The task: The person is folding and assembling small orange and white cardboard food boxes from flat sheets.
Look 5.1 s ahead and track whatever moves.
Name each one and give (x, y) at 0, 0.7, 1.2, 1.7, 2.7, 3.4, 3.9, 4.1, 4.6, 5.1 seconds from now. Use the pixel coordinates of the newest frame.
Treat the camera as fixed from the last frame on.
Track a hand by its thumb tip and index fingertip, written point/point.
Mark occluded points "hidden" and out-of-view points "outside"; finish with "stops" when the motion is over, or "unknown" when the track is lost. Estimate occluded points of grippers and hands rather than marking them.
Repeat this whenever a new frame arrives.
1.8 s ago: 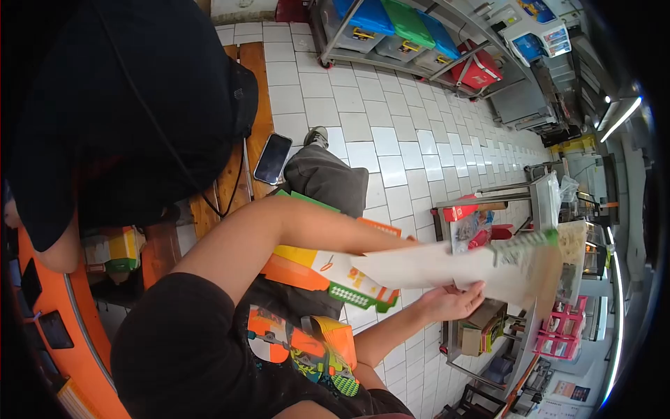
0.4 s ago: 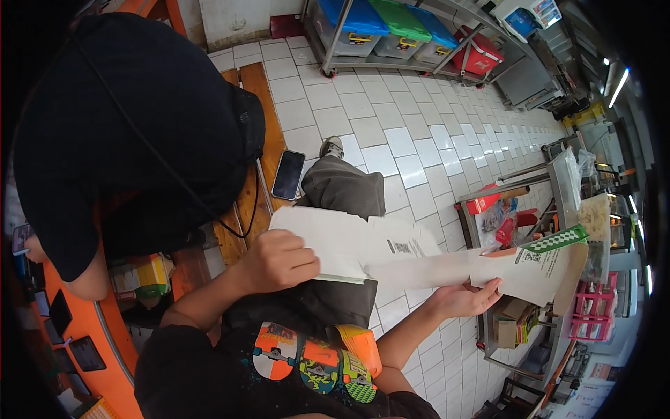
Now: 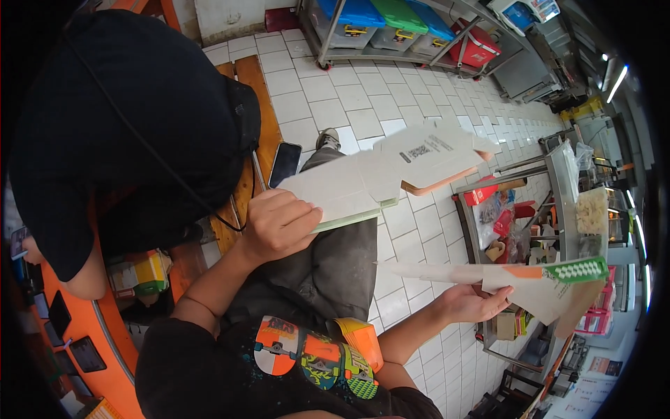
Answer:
orange, green and white cardboard food box blank: (497, 275) (451, 215) (466, 233) (456, 225) (398, 193) (375, 157) (357, 146) (300, 154) (321, 140) (282, 150)
stack of flat cardboard box blanks: (382, 176) (337, 251) (345, 250) (335, 245) stops
left hand: (314, 217)/(316, 209) (292, 290)/(304, 270) (341, 235)/(332, 190) (341, 223)/(339, 185) (352, 254)/(371, 240) (363, 225)/(356, 223) (354, 206)/(352, 210) (348, 203)/(352, 195) (352, 215)/(355, 208) (349, 204)/(352, 193)
right hand: (511, 291)/(513, 280) (481, 242)/(481, 236) (489, 256)/(486, 250) (481, 247)/(477, 239) (427, 214)/(433, 211) (386, 217)/(385, 222) (362, 222)/(363, 215) (361, 220)/(362, 213) (365, 216)/(365, 210) (355, 217)/(364, 195)

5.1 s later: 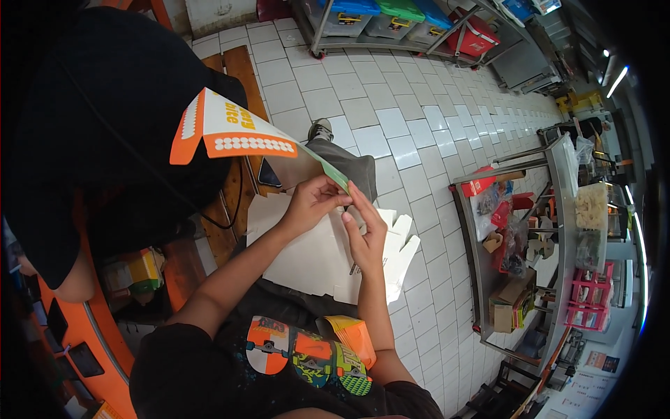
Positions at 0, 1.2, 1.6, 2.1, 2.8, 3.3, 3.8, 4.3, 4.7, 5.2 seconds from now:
orange, green and white cardboard food box blank: (267, 145) (305, 215) (293, 220) (276, 231) (368, 184) (330, 206) (327, 208) (332, 200) (339, 203) (344, 216)
left hand: (338, 199)/(342, 187) (354, 211)/(347, 187) (357, 221)/(351, 196) (361, 236)/(358, 210) (353, 223)/(354, 204) (362, 244)/(354, 235) (361, 247)/(361, 220) (364, 244)/(365, 219) (366, 248)/(367, 226) (367, 270)/(377, 248)
right hand: (345, 213)/(353, 190) (386, 228)/(382, 222) (359, 227)/(364, 226) (349, 232)/(351, 220) (380, 220)/(386, 211) (373, 236)/(378, 230) (370, 236)/(373, 232) (374, 243)/(372, 234) (379, 247)/(375, 237) (374, 261)/(379, 256)

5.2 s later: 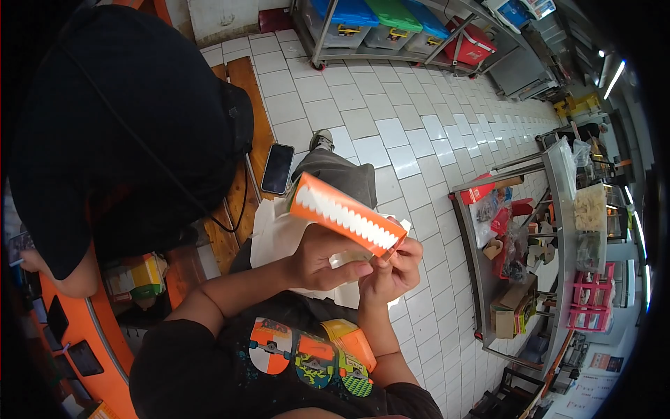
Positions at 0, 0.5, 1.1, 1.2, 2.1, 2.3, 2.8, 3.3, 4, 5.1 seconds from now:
orange, green and white cardboard food box blank: (345, 217) (343, 192) (372, 183) (374, 181) (340, 188) (333, 188) (330, 188) (323, 189) (353, 186) (324, 191)
left hand: (367, 268)/(376, 247) (375, 235)/(375, 219) (309, 220)/(308, 224) (306, 217)/(306, 222) (356, 203)/(358, 204) (354, 207)/(359, 204) (352, 217)/(355, 199) (347, 215)/(347, 198) (346, 207)/(338, 194) (354, 220)/(353, 199)
right hand: (374, 260)/(378, 254) (357, 249)/(353, 248) (401, 219)/(411, 204) (405, 217)/(419, 206) (383, 216)/(383, 211) (368, 215)/(367, 209) (367, 215)/(369, 209) (358, 224)/(358, 210) (380, 222)/(374, 211) (345, 228)/(350, 209)

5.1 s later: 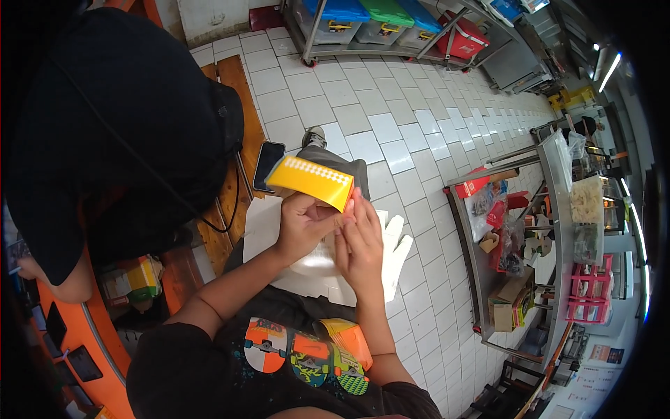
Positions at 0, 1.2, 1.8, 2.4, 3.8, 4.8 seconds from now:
orange, green and white cardboard food box blank: (314, 189) (347, 243) (341, 247) (367, 204) (482, 299) (413, 239)
nested stack of folded orange food boxes: (349, 340) (349, 340) (349, 340) (349, 340) (414, 219) (384, 197)
left hand: (346, 217)/(344, 196) (295, 176)/(316, 172) (338, 206)/(325, 213) (342, 223)/(328, 188) (359, 260)/(348, 226) (351, 287)/(337, 213)
right hand: (337, 226)/(342, 206) (365, 225)/(362, 223) (379, 229)/(377, 232) (404, 213)/(391, 203) (490, 301)/(486, 287) (424, 250)/(424, 243)

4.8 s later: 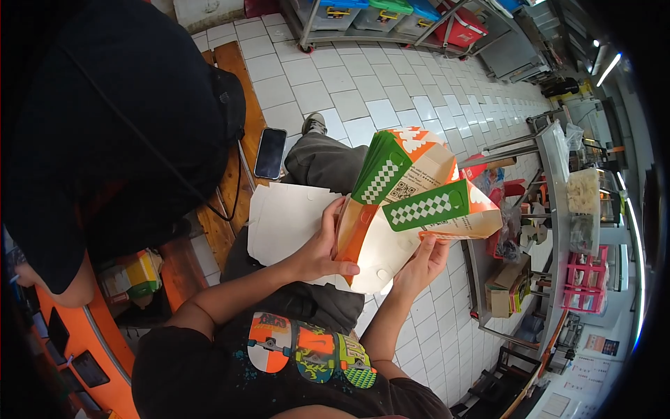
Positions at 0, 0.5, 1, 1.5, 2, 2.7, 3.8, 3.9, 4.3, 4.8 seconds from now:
orange, green and white cardboard food box blank: (419, 225) (404, 227) (415, 233) (419, 236) (414, 239) (413, 244) (394, 285) (389, 281) (393, 262) hidden
nested stack of folded orange food boxes: (393, 183) (388, 180) (392, 188) (395, 188) (394, 188) (400, 191) (391, 189) (392, 189) (399, 201) (342, 315)
left hand: (360, 275)/(342, 199) (353, 279)/(341, 195) (359, 275)/(345, 202) (357, 280)/(344, 199) (359, 281)/(343, 200) (352, 277)/(348, 197) (336, 205)/(346, 200) (338, 208)/(349, 200) (353, 253)/(351, 209) (314, 340)/(347, 319)
right hand: (430, 236)/(430, 229) (427, 235)/(428, 224) (440, 235)/(434, 229) (446, 241)/(439, 231) (441, 242)/(438, 231) (441, 249)/(447, 236) (402, 267)/(407, 268) (398, 264)/(405, 267) (408, 238)/(417, 224) (371, 328)/(373, 317)

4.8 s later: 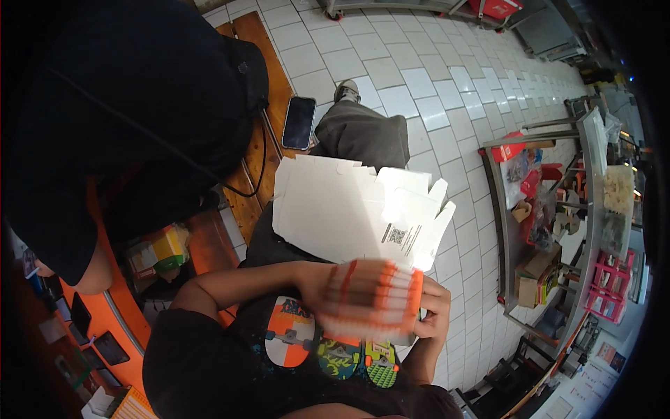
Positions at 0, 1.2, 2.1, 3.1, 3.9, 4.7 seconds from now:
nested stack of folded orange food boxes: (372, 302) (417, 338) stops
flat white cardboard box blank with QR code: (356, 218) (356, 218) (351, 217) (349, 219) (339, 218) (390, 120)
left hand: (340, 323)/(376, 303) (372, 264)/(397, 229) (328, 196)/(337, 167) (357, 205)/(359, 206) (381, 257)/(385, 258) (310, 111)/(306, 111)
right hand: (400, 316)/(403, 305) (458, 212)/(462, 208) (427, 230)/(447, 218) (416, 201)/(410, 194) (410, 198)/(406, 194) (460, 210)/(465, 185)

